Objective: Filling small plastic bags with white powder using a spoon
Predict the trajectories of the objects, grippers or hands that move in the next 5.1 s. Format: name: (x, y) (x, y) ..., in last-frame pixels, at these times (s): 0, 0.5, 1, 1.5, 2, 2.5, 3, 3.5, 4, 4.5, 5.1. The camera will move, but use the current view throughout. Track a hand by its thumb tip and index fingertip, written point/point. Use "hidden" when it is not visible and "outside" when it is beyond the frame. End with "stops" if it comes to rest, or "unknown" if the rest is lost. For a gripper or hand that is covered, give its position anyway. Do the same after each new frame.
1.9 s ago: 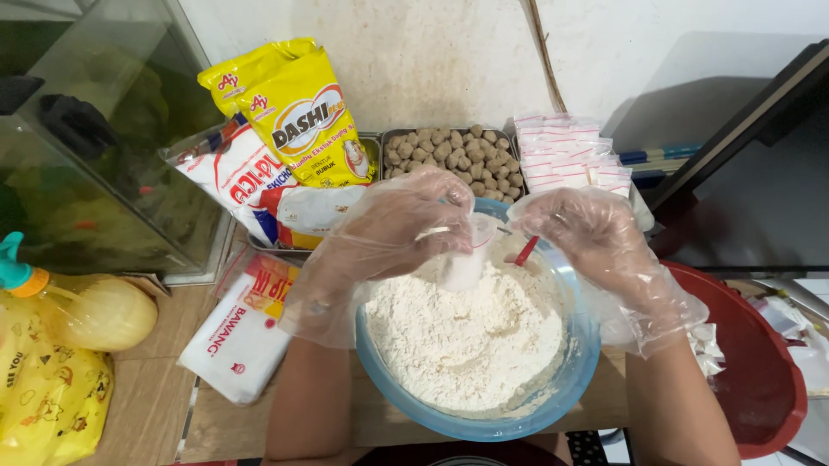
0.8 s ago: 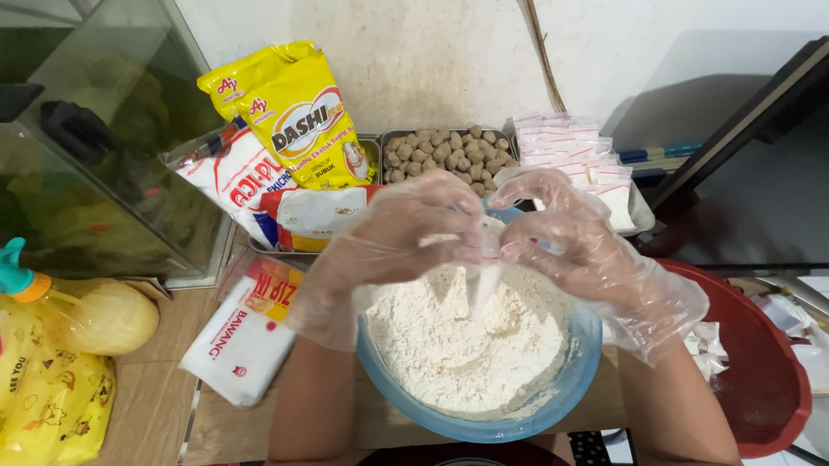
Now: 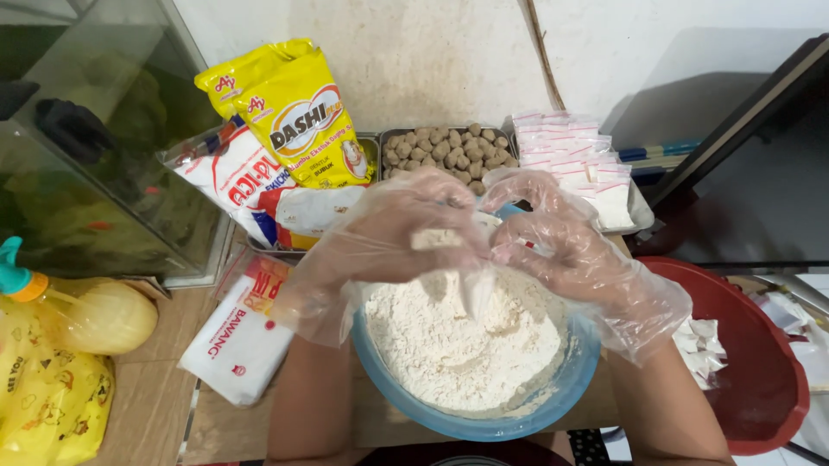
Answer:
small clear zip bag of white powder: (478, 278) (480, 265) (457, 238) (463, 227) (484, 223) (483, 224) (483, 226) (484, 220) (485, 227) (487, 216) (485, 225)
left hand: (474, 252)/(480, 246) (478, 248)/(476, 241) (465, 215)/(464, 220) (465, 203)/(474, 193) (483, 198)/(482, 198) (477, 196)/(472, 203) (490, 196)/(480, 206) (478, 191)/(477, 196) (484, 194)/(482, 203) (471, 188)/(481, 190) (478, 195)/(485, 190)
right hand: (491, 254)/(492, 253) (496, 243)/(494, 242) (489, 236)/(481, 196) (497, 215)/(489, 202) (505, 204)/(505, 184) (506, 202)/(513, 184) (501, 205)/(514, 184) (504, 200)/(527, 180) (497, 198)/(518, 184) (505, 199)/(529, 190) (510, 206)/(533, 197)

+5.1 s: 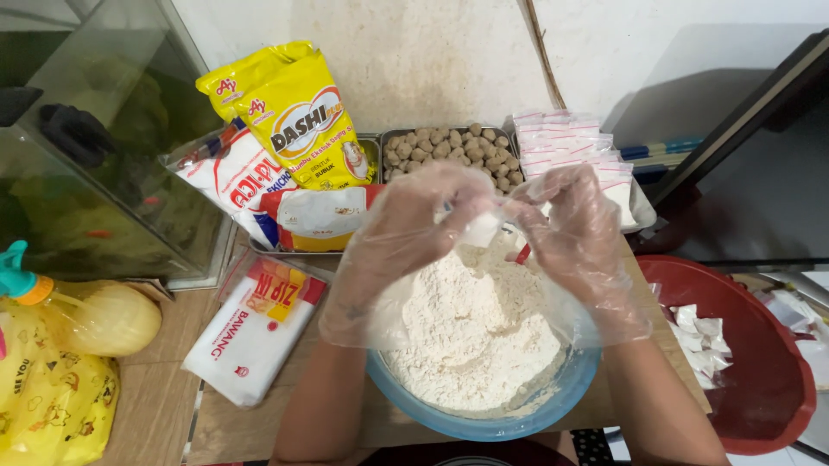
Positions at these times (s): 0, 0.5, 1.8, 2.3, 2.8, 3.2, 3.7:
small clear zip bag with red seal: hidden hidden hidden (599, 270) (606, 211) (542, 238) (520, 235)
left hand: (477, 193)/(485, 189) (497, 212)/(475, 209) (457, 191)/(446, 208) (458, 195)/(447, 216) (496, 213)/(498, 171) (524, 265)/(529, 212) (480, 241)/(497, 207)
right hand: (510, 205)/(532, 196) (515, 211)/(543, 206) (582, 279)/(584, 281) (602, 270)/(595, 259) (625, 209)/(628, 216) (563, 235)/(554, 230) (548, 217)/(553, 229)

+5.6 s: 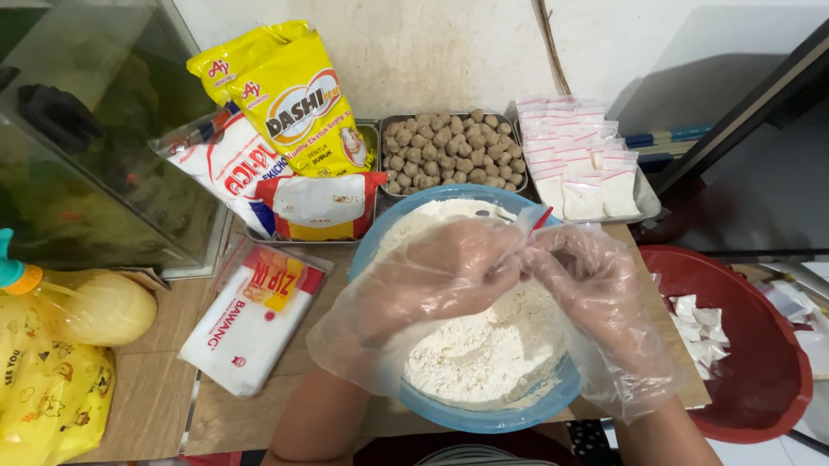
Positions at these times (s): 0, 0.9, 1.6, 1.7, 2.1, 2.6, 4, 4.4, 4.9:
small clear zip bag with red seal: (525, 236) (524, 234) (546, 212) (549, 209) hidden hidden (439, 188) (439, 192) (447, 197)
red plastic spoon: (540, 221) (540, 221) (540, 221) (540, 221) (540, 221) (540, 221) (480, 229) (498, 228) (565, 188)
left hand: (463, 237)/(520, 243) (466, 245)/(490, 217) (473, 289)/(498, 190) (523, 226)/(548, 179) (498, 192)/(504, 230) (475, 189)/(487, 217) (466, 180)/(443, 182) (455, 187)/(434, 194) (445, 189)/(438, 207)
right hand: (523, 258)/(522, 254) (518, 270)/(503, 233) (523, 278)/(548, 181) (519, 283)/(541, 192) (504, 270)/(486, 247) (494, 290)/(488, 232) (489, 228)/(491, 243) (506, 221)/(498, 225) (594, 174)/(596, 201)

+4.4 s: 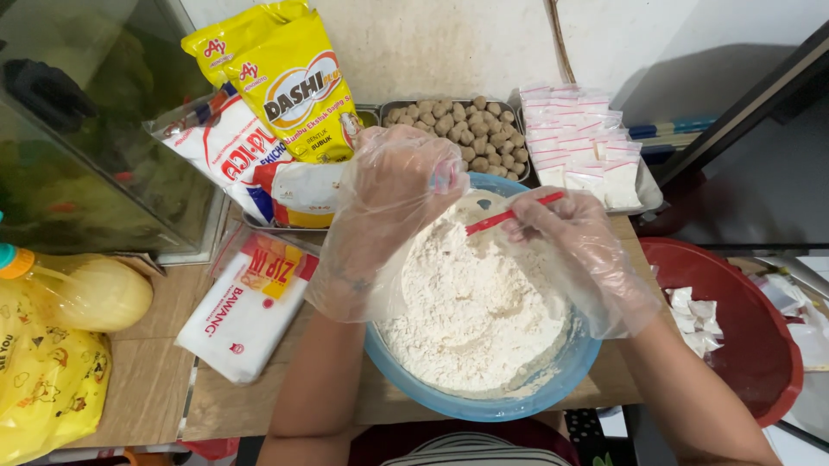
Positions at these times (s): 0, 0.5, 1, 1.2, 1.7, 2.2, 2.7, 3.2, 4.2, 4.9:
small clear zip bag with red seal: (444, 180) (453, 185) (461, 185) (459, 184) (445, 155) (438, 153) (451, 167) (461, 184) (427, 148) (437, 163)
red plastic spoon: (503, 217) (575, 178) (539, 167) (520, 173) (613, 174) (499, 228) (570, 192) (547, 159) (508, 215) (539, 201)
left hand: (461, 176)/(439, 182) (451, 178)/(444, 196) (480, 191)/(458, 185) (484, 195)/(464, 164) (490, 166)/(469, 162) (485, 159)/(460, 157) (479, 179)/(449, 193) (495, 193)/(445, 195) (478, 145)/(451, 152) (476, 165)/(451, 171)
right hand: (511, 211)/(503, 215) (605, 164)/(607, 191) (559, 153)/(553, 161) (532, 172)/(520, 167) (653, 152)/(642, 168) (509, 220)/(502, 226) (602, 168)/(588, 181) (569, 136)/(565, 160) (516, 202)/(508, 208) (569, 176)/(565, 194)

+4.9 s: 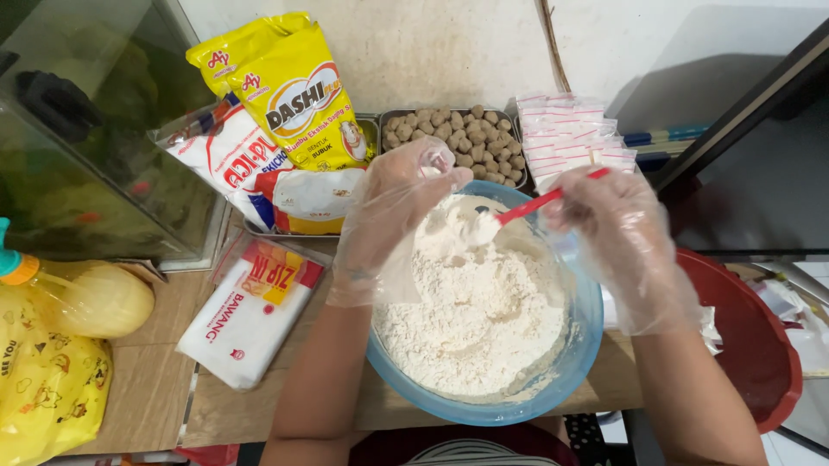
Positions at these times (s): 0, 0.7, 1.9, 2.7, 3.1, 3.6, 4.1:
small clear zip bag with red seal: (435, 168) (454, 185) (435, 169) (458, 185) (457, 189) (436, 187) (430, 171)
red plastic spoon: (535, 205) (515, 163) (467, 221) (548, 147) (518, 164) (618, 151) (485, 202)
left hand: (473, 170)/(448, 176) (494, 195)/(456, 199) (476, 169)/(452, 167) (493, 193)/(448, 199) (498, 201)/(466, 200) (472, 166)/(463, 159) (473, 158)/(456, 157)
right hand: (564, 181)/(560, 198) (532, 148)/(521, 163) (482, 216)/(472, 220) (580, 125)/(574, 146) (532, 148)/(520, 156) (660, 132)/(635, 142) (496, 191)/(488, 196)

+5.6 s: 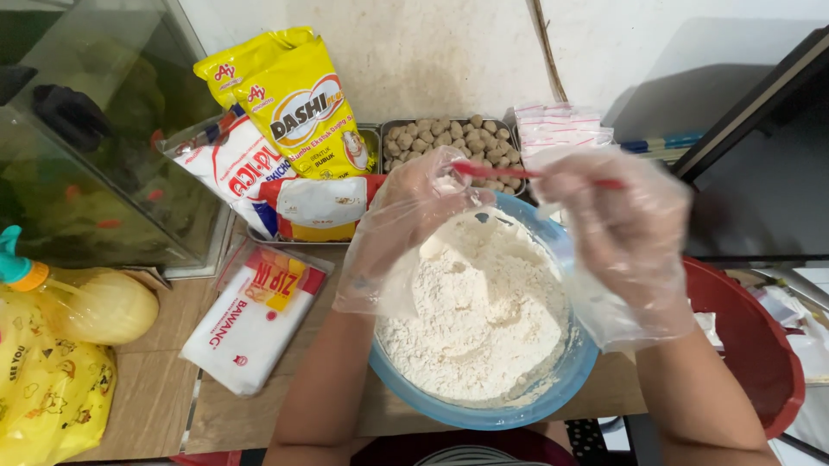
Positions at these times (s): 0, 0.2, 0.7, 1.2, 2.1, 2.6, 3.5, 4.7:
small clear zip bag with red seal: (448, 189) (437, 197) (431, 189) (438, 190) (455, 200) (468, 206) (471, 211) (491, 236)
red plastic spoon: (534, 175) (612, 153) (470, 230) (537, 197) (478, 197) (501, 191) (525, 240) (525, 240)
left hand: (491, 195)/(470, 189) (482, 176)/(466, 170) (476, 171)/(452, 166) (470, 181)/(451, 174) (495, 205)/(456, 205) (505, 224)/(470, 215) (487, 225)/(482, 187) (491, 208)/(506, 194)
right hand: (565, 174)/(551, 179) (658, 131)/(633, 148) (483, 217)/(478, 225) (565, 170)/(558, 180) (488, 194)/(481, 185) (520, 175)/(508, 180) (542, 200)/(538, 186) (526, 212)/(513, 220)

